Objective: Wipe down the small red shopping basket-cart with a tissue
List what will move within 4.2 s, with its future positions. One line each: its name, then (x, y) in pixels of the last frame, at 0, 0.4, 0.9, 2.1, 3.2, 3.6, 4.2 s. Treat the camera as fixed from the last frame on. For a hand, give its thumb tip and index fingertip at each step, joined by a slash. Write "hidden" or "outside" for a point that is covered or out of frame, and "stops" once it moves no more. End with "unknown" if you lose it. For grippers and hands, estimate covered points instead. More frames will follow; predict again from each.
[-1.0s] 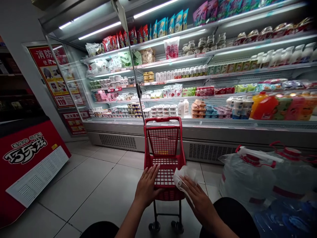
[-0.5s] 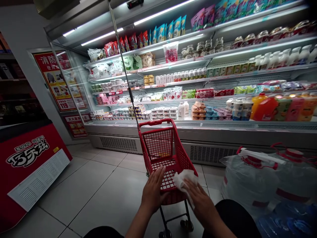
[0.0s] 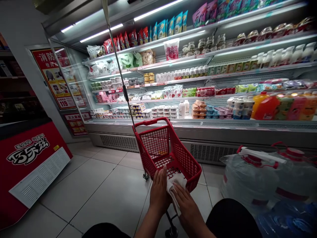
white tissue: (176, 186) (200, 170) (188, 178) (198, 164) (155, 163) (177, 162) (180, 162)
left hand: (170, 187)/(166, 168) (172, 188)/(172, 168) (178, 181)/(176, 163) (157, 171)/(160, 157) (149, 169)/(150, 154) (150, 174)/(155, 155) (158, 175)/(162, 158)
right hand: (179, 201)/(169, 187) (200, 181)/(197, 168) (189, 193)/(185, 179) (195, 171)/(194, 161) (153, 174)/(149, 162) (173, 170)/(170, 159) (179, 170)/(176, 159)

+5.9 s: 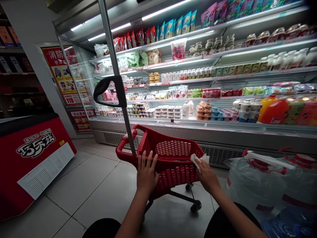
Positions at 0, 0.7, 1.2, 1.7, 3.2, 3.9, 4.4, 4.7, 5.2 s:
small red shopping cart: (162, 161) (162, 160) (164, 160) (164, 162) (160, 164) (163, 161) (166, 160) (167, 160) (171, 162)
white tissue: (199, 161) (199, 160) (186, 172) (201, 167) (167, 191) (170, 181) (170, 183) (161, 186) (169, 183)
left hand: (155, 170)/(159, 155) (162, 171)/(165, 155) (171, 171)/(168, 159) (163, 170)/(155, 159) (159, 180)/(157, 166) (154, 182)/(154, 168) (153, 177)/(154, 164) (148, 173)/(149, 163) (158, 179)/(157, 167)
right hand: (196, 168)/(193, 157) (198, 165)/(194, 158) (186, 183)/(182, 171) (202, 180)/(196, 169) (175, 204)/(164, 194) (177, 193)/(167, 185) (175, 192)/(165, 181) (171, 194)/(158, 184) (179, 188)/(168, 181)

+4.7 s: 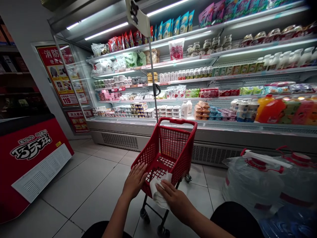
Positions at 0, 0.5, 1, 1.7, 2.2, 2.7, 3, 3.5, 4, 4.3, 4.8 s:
white tissue: (160, 188) (169, 185) (176, 172) (176, 167) (196, 148) (200, 146) (176, 168) (184, 159) (187, 154) (167, 175) (176, 164)
left hand: (147, 175)/(148, 165) (158, 181)/(157, 169) (169, 183)/(166, 171) (159, 182)/(159, 168) (157, 182)/(159, 168) (154, 182)/(157, 170) (153, 180)/(156, 170) (157, 179)/(158, 168) (158, 178)/(159, 166) (160, 179)/(159, 164) (157, 183)/(156, 169)
right hand: (170, 196)/(157, 186) (179, 190)/(167, 183) (184, 179)/(172, 170) (183, 172)/(172, 164) (202, 155)/(191, 147) (207, 154)/(196, 144) (186, 172)/(174, 162) (191, 167)/(180, 156) (194, 162)/(183, 152) (175, 180)/(163, 171) (181, 172)/(171, 161)

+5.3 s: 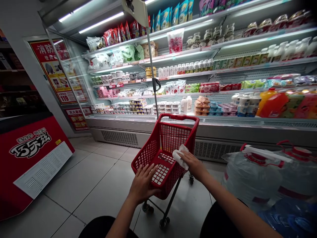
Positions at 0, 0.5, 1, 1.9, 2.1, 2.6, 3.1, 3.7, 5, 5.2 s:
small red shopping cart: (166, 157) (169, 157) (168, 157) (164, 156) (162, 156) (160, 155) (159, 156) stops
white tissue: (180, 156) (177, 175) (187, 171) (181, 176) (179, 181) (182, 175) (196, 173) (185, 166) (175, 161) (186, 159)
left hand: (161, 190)/(159, 166) (171, 183)/(168, 163) (164, 177)/(167, 165) (171, 180)/(172, 162) (173, 180)/(174, 163) (169, 176)/(171, 159) (157, 165)/(159, 152) (160, 168)/(161, 153) (165, 168)/(169, 153) (156, 161)/(156, 150)
right hand: (187, 162)/(177, 154) (187, 184)/(171, 173) (197, 182)/(185, 167) (190, 187)/(178, 172) (189, 192)/(175, 178) (192, 188)/(178, 170) (206, 189)/(192, 170) (195, 179)/(183, 162) (176, 171)/(169, 159) (184, 168)/(180, 157)

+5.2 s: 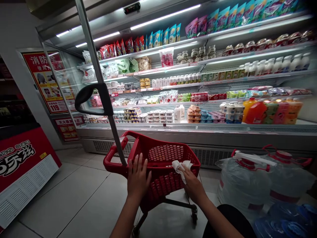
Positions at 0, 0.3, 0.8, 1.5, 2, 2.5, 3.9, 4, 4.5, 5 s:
white tissue: (181, 168) (171, 168) (170, 168) (178, 167) (156, 171) (176, 166) (178, 169) (170, 171) (197, 173) (177, 177)
left hand: (151, 172)/(151, 160) (152, 173)/(151, 161) (150, 176)/(154, 159) (154, 174)/(157, 160) (150, 173)/(152, 158) (152, 176)/(155, 165) (149, 177)/(149, 167) (154, 180)/(153, 168) (156, 181)/(156, 167) (162, 184)/(163, 169)
right hand: (180, 178)/(175, 167) (170, 176)/(166, 166) (169, 175)/(166, 166) (177, 173)/(173, 163) (154, 176)/(150, 166) (173, 171)/(169, 163) (175, 175)/(173, 166) (170, 178)/(167, 167) (193, 181)/(191, 171) (178, 186)/(173, 174)

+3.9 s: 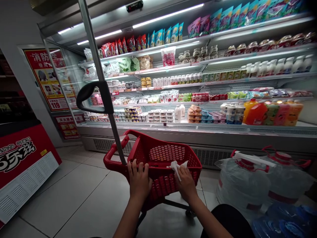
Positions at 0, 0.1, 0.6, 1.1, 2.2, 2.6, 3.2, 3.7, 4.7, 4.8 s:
small red shopping cart: (157, 169) (157, 169) (159, 170) (160, 168) (153, 167) (154, 166) (154, 170) (155, 173) (158, 164) (158, 162)
white tissue: (178, 168) (170, 170) (197, 173) (177, 175) (187, 169) (168, 194) (175, 187) (161, 210) (157, 177) (167, 158)
left hand: (149, 176)/(149, 165) (154, 178)/(153, 167) (156, 179)/(156, 166) (162, 183)/(163, 168) (155, 181)/(152, 169) (153, 180)/(154, 166) (142, 176)/(143, 163) (148, 183)/(146, 169) (156, 180)/(148, 166) (155, 180)/(147, 166)
right hand: (175, 174)/(173, 165) (169, 177)/(167, 166) (193, 180)/(190, 170) (177, 185)/(173, 173) (191, 178)/(185, 169) (173, 210)/(164, 198) (183, 203)/(174, 192) (170, 222)/(157, 212) (163, 183)/(156, 176) (171, 165)/(166, 161)

